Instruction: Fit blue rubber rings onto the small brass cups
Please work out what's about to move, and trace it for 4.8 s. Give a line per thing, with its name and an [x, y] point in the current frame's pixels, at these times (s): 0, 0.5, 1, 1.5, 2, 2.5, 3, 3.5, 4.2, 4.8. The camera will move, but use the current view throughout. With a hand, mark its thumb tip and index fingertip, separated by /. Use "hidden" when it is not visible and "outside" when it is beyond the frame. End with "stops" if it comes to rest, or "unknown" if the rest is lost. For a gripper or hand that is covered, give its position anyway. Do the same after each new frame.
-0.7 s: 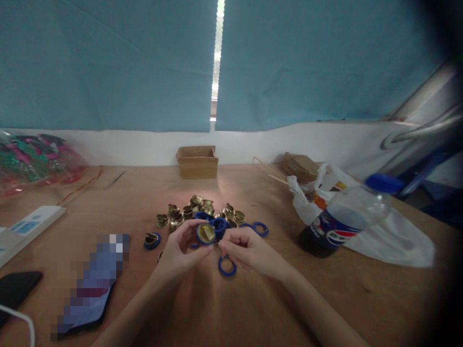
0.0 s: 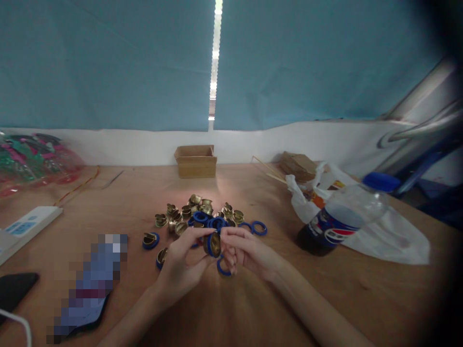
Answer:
brass cup with blue ring: [213, 244] [214, 249] [214, 248] [213, 249] [215, 249] [211, 242] [207, 241] [208, 242] [177, 282] [180, 278]
left hand: [212, 253]/[214, 232] [211, 253]/[221, 234] [210, 255]/[219, 231] [212, 256]/[218, 234] [213, 257]/[220, 236] [208, 241]/[213, 228] [212, 248]/[213, 229] [213, 248]/[208, 233] [194, 272]/[189, 270] [184, 231]/[190, 220]
right hand: [221, 236]/[224, 246] [220, 242]/[226, 246] [218, 243]/[226, 246] [218, 244]/[226, 248] [218, 245]/[225, 249] [217, 234]/[218, 245] [213, 236]/[220, 233] [225, 223]/[230, 230] [231, 288]/[228, 256] [224, 273]/[225, 254]

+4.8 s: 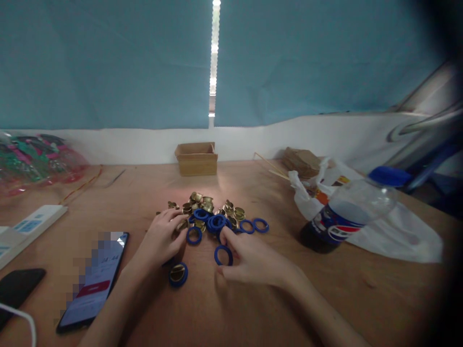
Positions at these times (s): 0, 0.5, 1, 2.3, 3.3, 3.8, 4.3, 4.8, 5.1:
blue rubber ring: [224, 255] [217, 235] [222, 223] [213, 230] [208, 230] [207, 234] [213, 236] [210, 230] [208, 235]
small brass cup: [182, 225] [185, 219] [206, 227] [213, 231] [209, 234] [207, 236] [213, 235] [210, 229] [208, 231]
left hand: [185, 229]/[191, 217] [184, 223]/[193, 208] [204, 238]/[201, 222] [208, 233]/[212, 226] [203, 229]/[207, 222] [202, 230]/[205, 229] [209, 230]/[209, 233] [205, 228]/[206, 225] [205, 236]/[207, 222]
right hand: [224, 270]/[225, 251] [216, 246]/[204, 231] [218, 229]/[226, 219] [213, 240]/[209, 219] [220, 234]/[210, 221] [215, 233]/[208, 225] [222, 229]/[227, 241] [218, 233]/[226, 244] [217, 236]/[220, 248]

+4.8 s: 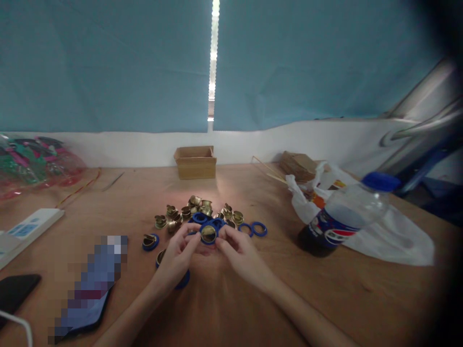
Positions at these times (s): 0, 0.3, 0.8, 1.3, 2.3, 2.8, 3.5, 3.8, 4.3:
blue rubber ring: [208, 234] [206, 239] [209, 239] [210, 231] [186, 226] [187, 227] [190, 229] [191, 229] [199, 233]
small brass cup: [208, 233] [206, 235] [209, 238] [208, 235] [186, 224] [187, 225] [190, 227] [191, 227] [199, 231]
left hand: [204, 232]/[204, 230] [203, 241]/[205, 227] [210, 244]/[209, 226] [201, 231]/[208, 229] [193, 225]/[187, 218] [196, 226]/[191, 220] [200, 229]/[194, 221] [200, 229]/[195, 222] [202, 237]/[205, 227]
right hand: [217, 238]/[224, 248] [215, 240]/[219, 253] [216, 240]/[218, 251] [218, 240]/[213, 240] [235, 240]/[230, 244] [229, 248]/[227, 250] [227, 249]/[229, 247] [227, 248]/[229, 248] [221, 233]/[226, 239]

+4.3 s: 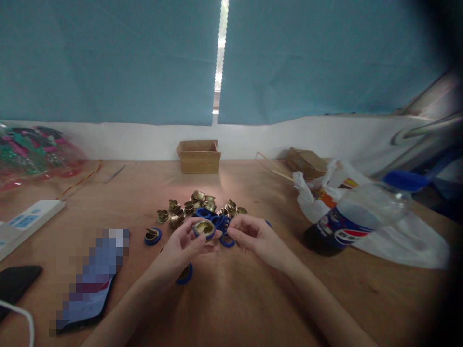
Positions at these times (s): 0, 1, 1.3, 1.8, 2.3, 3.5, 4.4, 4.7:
blue rubber ring: [204, 229] [198, 231] [197, 227] [200, 228] [199, 223] [215, 242] stops
small brass cup: [204, 227] [198, 227] [197, 225] [200, 227] [199, 223] [214, 243] stops
left hand: [207, 233]/[210, 223] [191, 225]/[207, 228] [192, 225]/[207, 223] [201, 231]/[206, 222] [208, 234]/[199, 217] [219, 254]/[221, 236] [221, 255]/[222, 237] [211, 241]/[218, 231]
right hand: [227, 230]/[232, 236] [225, 237]/[227, 242] [226, 236]/[228, 243] [218, 234]/[223, 250] [227, 224]/[227, 239] [225, 228]/[226, 243] [223, 245]/[227, 244] [220, 250]/[227, 254]

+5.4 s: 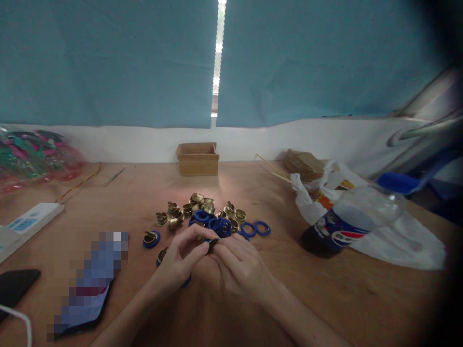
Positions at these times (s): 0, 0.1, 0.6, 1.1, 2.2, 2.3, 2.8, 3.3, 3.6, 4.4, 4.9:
blue rubber ring: [211, 244] [211, 244] [212, 241] [208, 237] [212, 247] [213, 252] [210, 269] [207, 274] stops
small brass cup: [208, 243] [207, 243] [208, 241] [204, 237] [210, 248] [210, 252] [209, 269] [207, 273] stops
blue rubber ring: hidden hidden hidden hidden hidden hidden [227, 228] [225, 231] [224, 229] [215, 229] [214, 232]
small brass cup: [174, 223] [174, 223] [174, 223] [174, 223] [174, 223] [174, 223] [174, 223] [174, 223] [174, 223] [203, 230] [206, 233]
left hand: [209, 243]/[215, 241] [209, 243]/[215, 241] [208, 242]/[215, 238] [209, 241]/[210, 232] [217, 260]/[217, 239] [217, 262]/[217, 242] [210, 277]/[215, 270] [206, 244]/[210, 246] [175, 226]/[176, 219] [204, 236]/[200, 220] [207, 241]/[205, 217]
right hand: [217, 252]/[213, 260] [218, 253]/[213, 259] [216, 251]/[212, 260] [210, 255]/[209, 253] [217, 236]/[221, 248] [216, 240]/[223, 253] [237, 220]/[237, 225] [219, 233]/[215, 215] [219, 231]/[219, 217] [220, 238]/[217, 222] [217, 242]/[210, 221]

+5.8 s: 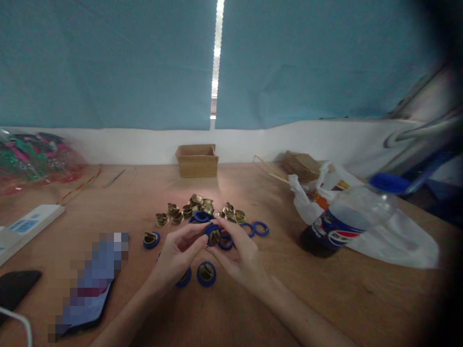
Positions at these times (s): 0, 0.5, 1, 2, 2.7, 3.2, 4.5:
blue rubber ring: [212, 235] [209, 237] [209, 240] [211, 231] [209, 228] [203, 230] [193, 230]
small brass cup: [213, 237] [208, 238] [208, 242] [211, 231] [210, 231] [203, 231] [194, 231]
left hand: [207, 236]/[211, 224] [202, 231]/[203, 222] [204, 232]/[201, 228] [209, 240]/[204, 222] [208, 239]/[208, 224] [209, 237]/[206, 217] [201, 237]/[192, 218]
right hand: [212, 247]/[216, 218] [222, 237]/[221, 220] [218, 240]/[214, 226] [218, 234]/[218, 218] [218, 232]/[213, 229] [217, 241]/[206, 237] [232, 239]/[233, 245]

